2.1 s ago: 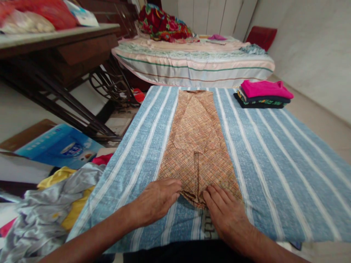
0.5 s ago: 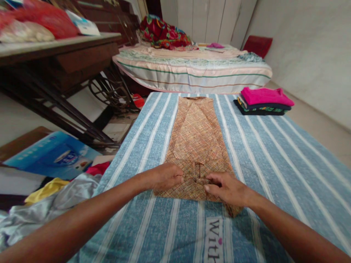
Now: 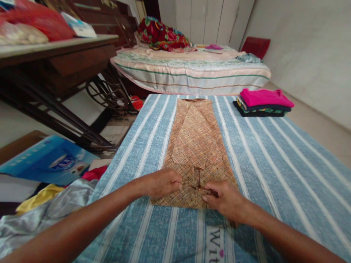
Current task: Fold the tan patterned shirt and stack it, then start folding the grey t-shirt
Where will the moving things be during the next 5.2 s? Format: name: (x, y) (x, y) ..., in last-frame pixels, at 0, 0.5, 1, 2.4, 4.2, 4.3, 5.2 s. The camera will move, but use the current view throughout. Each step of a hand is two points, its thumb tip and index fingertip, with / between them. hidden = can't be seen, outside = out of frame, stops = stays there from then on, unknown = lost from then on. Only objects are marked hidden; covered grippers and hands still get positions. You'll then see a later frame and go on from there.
tan patterned shirt: (195, 152) (194, 141) (194, 141) (194, 140) (200, 186) (200, 178) (196, 158)
left hand: (181, 189)/(171, 193) (181, 145)/(175, 145) (180, 144)/(177, 148) (178, 179)/(186, 162) (186, 242)/(188, 244) (183, 226)/(184, 231) (182, 161)/(187, 158)
right hand: (206, 201)/(213, 204) (198, 148)/(205, 148) (198, 146)/(203, 148) (206, 168)/(197, 159) unknown

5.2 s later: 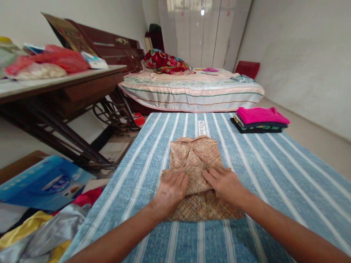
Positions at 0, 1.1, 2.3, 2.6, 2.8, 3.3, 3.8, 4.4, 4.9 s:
tan patterned shirt: (196, 180) (197, 181) (198, 182) (199, 181) (198, 181) (199, 188) (198, 186) (197, 182) (197, 181)
left hand: (182, 185)/(187, 180) (186, 185)/(179, 178) (184, 188)/(188, 186) (180, 195)/(189, 190) (181, 198)/(191, 192) (171, 204)/(183, 195) (170, 200)/(179, 190) (168, 191)/(176, 192) (177, 207)/(184, 211)
right hand: (212, 181)/(202, 174) (210, 190)/(213, 180) (209, 192)/(218, 183) (211, 188)/(215, 177) (214, 190)/(217, 194) (216, 229)/(211, 226) (220, 220)/(207, 212) (225, 205)/(216, 210) (222, 199)/(214, 207)

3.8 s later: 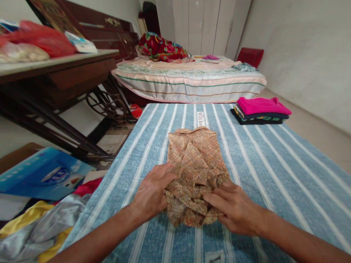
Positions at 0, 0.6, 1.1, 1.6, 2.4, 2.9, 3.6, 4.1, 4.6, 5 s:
tan patterned shirt: (196, 177) (195, 173) (194, 172) (195, 170) (194, 167) (194, 167) (193, 159) (194, 164) (194, 160) (194, 161)
left hand: (168, 190)/(176, 180) (165, 182)/(173, 183) (174, 197)/(182, 201) (167, 162)/(180, 165) (171, 141)/(174, 140) (169, 134)/(171, 132) (172, 152)/(178, 158) unknown
right hand: (217, 209)/(204, 202) (223, 195)/(213, 199) (219, 189)/(211, 197) (216, 166)/(206, 170) (206, 140)/(199, 140) (201, 137)/(196, 134) (210, 148)/(204, 149) (208, 153)/(191, 136) (202, 147)/(200, 143) (198, 147)/(188, 132)

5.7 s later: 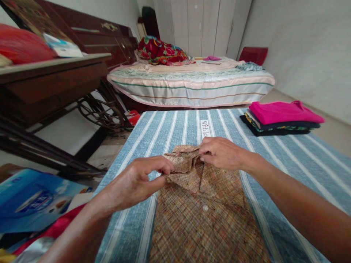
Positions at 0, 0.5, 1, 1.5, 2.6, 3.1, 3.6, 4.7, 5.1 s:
left hand: (165, 175)/(169, 180) (170, 149)/(170, 150) (169, 154)/(167, 144) (180, 163)/(175, 148) (191, 169)/(191, 164) (189, 170)/(190, 165) (187, 172)/(190, 163) (192, 172)/(191, 160) (178, 179)/(177, 167)
right hand: (203, 157)/(204, 162) (199, 141)/(196, 134) (227, 199)/(214, 179) (227, 156)/(221, 161) (194, 147)/(192, 151) (194, 146)/(192, 150) (184, 148)/(180, 146) (205, 149)/(207, 146) (203, 144)/(205, 141)

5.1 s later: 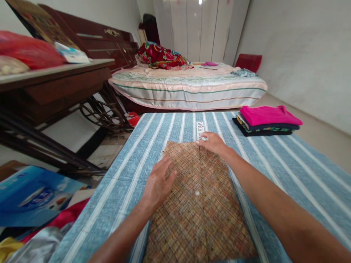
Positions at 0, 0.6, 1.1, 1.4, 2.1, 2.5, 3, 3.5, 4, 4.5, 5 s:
tan patterned shirt: (198, 200) (200, 203) (199, 204) (200, 204) (200, 205) (200, 205) (200, 204) (199, 208) (199, 208) (203, 208) (202, 209)
left hand: (174, 171)/(174, 162) (158, 230)/(155, 216) (159, 229)/(156, 219) (164, 238)/(160, 233) (175, 230)/(177, 215) (176, 227)/(178, 214) (178, 226)/(181, 211) (178, 228)/(177, 216) (173, 233)/(169, 231) (191, 254)/(191, 231) (178, 251)/(177, 221)
right hand: (198, 142)/(200, 140) (246, 219)/(242, 204) (240, 216)/(238, 206) (240, 222)/(239, 206) (240, 217)/(235, 205) (235, 215)/(230, 210) (235, 216)/(230, 203) (236, 222)/(229, 201) (235, 222)/(228, 202) stops

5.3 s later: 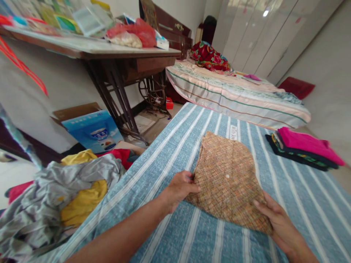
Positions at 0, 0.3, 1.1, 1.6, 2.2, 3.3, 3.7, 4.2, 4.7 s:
tan patterned shirt: (227, 180) (229, 180) (229, 179) (224, 179) (223, 173) (221, 167) (222, 162) stops
left hand: (202, 190)/(200, 179) (206, 190)/(204, 185) (207, 195)/(207, 188) (207, 165)/(202, 165) (212, 141)/(210, 140) (210, 132)/(208, 127) (223, 140)/(225, 140) (218, 141)/(221, 142) (218, 141)/(220, 142)
right hand: (254, 200)/(250, 186) (256, 200)/(255, 186) (254, 206)/(250, 184) (250, 177)/(247, 171) (244, 149)/(244, 147) (239, 142)/(238, 140) (236, 142)/(235, 140) (236, 143)/(233, 142) (231, 143)/(232, 143)

